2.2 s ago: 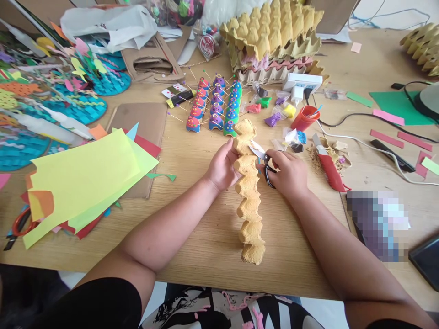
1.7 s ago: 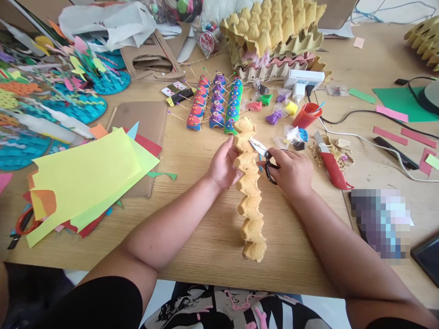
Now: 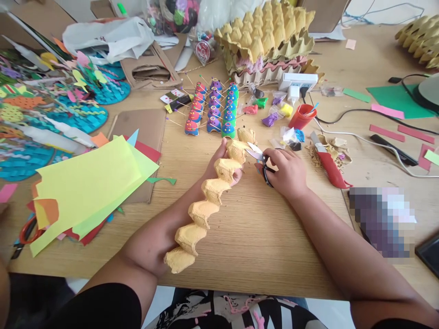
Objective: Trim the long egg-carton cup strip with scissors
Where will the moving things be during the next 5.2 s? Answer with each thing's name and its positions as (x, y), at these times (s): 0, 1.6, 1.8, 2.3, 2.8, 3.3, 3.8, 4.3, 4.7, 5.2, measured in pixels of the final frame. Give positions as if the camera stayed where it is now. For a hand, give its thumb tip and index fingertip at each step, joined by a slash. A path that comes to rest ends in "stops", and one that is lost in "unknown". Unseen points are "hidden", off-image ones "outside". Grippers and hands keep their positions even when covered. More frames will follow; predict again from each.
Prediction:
long yellow egg-carton cup strip: (215, 192) hidden (223, 193) (239, 192) (230, 192) (230, 190) (230, 190) (227, 190) (221, 189) (220, 191)
right hand: (257, 162)/(261, 156) (259, 160)/(266, 154) (258, 160)/(265, 155) (256, 164)/(262, 157) (262, 165)/(259, 168) (256, 167)/(258, 169) (251, 173)/(253, 168) (250, 175)/(253, 168) (251, 175)/(254, 169) (255, 171)/(258, 170)

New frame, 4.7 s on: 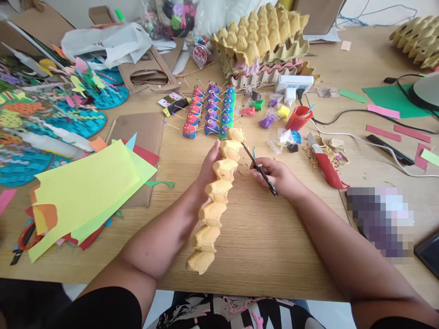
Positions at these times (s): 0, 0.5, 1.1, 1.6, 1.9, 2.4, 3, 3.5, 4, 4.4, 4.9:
long yellow egg-carton cup strip: (219, 192) (218, 194) (216, 193) (216, 192) (220, 187) (226, 167) (223, 147) (215, 139) (208, 142) (199, 143) (191, 125)
black-handled scissors: (259, 168) (261, 167) (262, 167) (261, 166) (265, 163) (272, 158) (275, 157) (265, 167) (261, 168) (258, 172) (251, 182)
left hand: (220, 136)/(230, 148) (221, 139)/(232, 150) (223, 138)/(233, 148) (222, 137)/(234, 146) (225, 139)/(236, 148) (231, 143)/(243, 148) (242, 155)/(241, 146) (218, 136)/(229, 148) (225, 135)/(231, 147) (214, 141)/(223, 146) (217, 143)/(218, 141)
right hand: (248, 177)/(251, 171) (252, 173)/(255, 173) (251, 175)/(256, 172) (250, 175)/(256, 171) (251, 171)/(258, 169) (264, 158)/(264, 161) (266, 155)/(265, 158) (252, 171)/(257, 166) (253, 171)/(254, 165) (252, 174)/(252, 168) (249, 183)/(246, 177)

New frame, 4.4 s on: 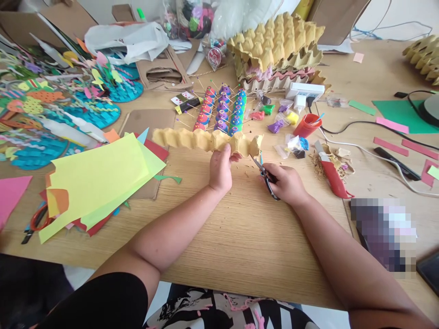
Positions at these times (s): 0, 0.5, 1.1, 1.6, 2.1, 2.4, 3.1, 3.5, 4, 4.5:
long yellow egg-carton cup strip: (211, 142) (205, 124) (210, 114) (201, 130) (197, 131) (202, 138) (253, 127) (254, 119) (250, 115) (237, 119)
black-handled scissors: (264, 175) (257, 184) (255, 185) (261, 181) (262, 175) (271, 172) (272, 168) (274, 164) (274, 163) (272, 168)
left hand: (227, 141)/(233, 147) (229, 143)/(229, 141) (232, 148)/(231, 144) (219, 143)/(219, 144) (216, 143)/(219, 143) (214, 143)/(219, 142) (252, 164)/(254, 153) (252, 167)/(252, 151) (258, 160)/(253, 144) (243, 145)/(243, 143)
right hand: (259, 176)/(258, 171) (254, 184)/(251, 179) (253, 188)/(250, 179) (254, 186)/(254, 175) (258, 179)/(259, 171) (262, 174)/(266, 166) (255, 181)/(262, 164) (257, 178)/(266, 161) (259, 171)/(266, 159) (259, 181)/(264, 164)

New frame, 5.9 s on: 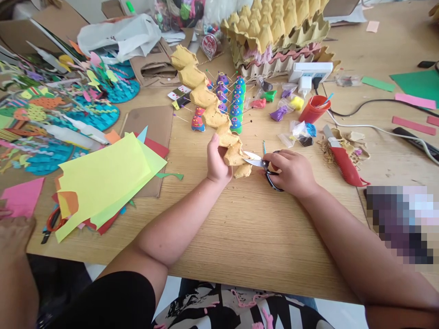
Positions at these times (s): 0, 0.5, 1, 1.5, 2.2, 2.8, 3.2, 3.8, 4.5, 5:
left hand: (213, 129)/(233, 124) (212, 128)/(232, 124) (215, 128)/(230, 133) (209, 130)/(230, 128) (211, 128)/(231, 121) (211, 129)/(229, 119) (206, 127)/(232, 122) (215, 132)/(227, 133) (216, 133)/(225, 129) (225, 135)/(224, 120)

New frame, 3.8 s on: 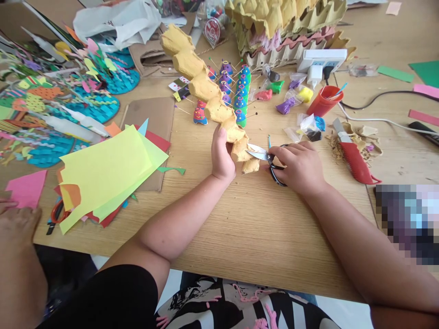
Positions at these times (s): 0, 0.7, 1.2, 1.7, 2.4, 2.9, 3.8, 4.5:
long yellow egg-carton cup strip: (213, 102) (209, 102) (208, 93) (194, 97) (197, 101) (198, 99) (205, 102) (205, 105)
left hand: (219, 125)/(231, 126) (220, 125)/(229, 122) (230, 128)/(229, 111) (238, 138)/(222, 112) (229, 135)/(223, 119) (231, 135)/(223, 119) (219, 131)/(234, 122) (211, 127)/(229, 118)

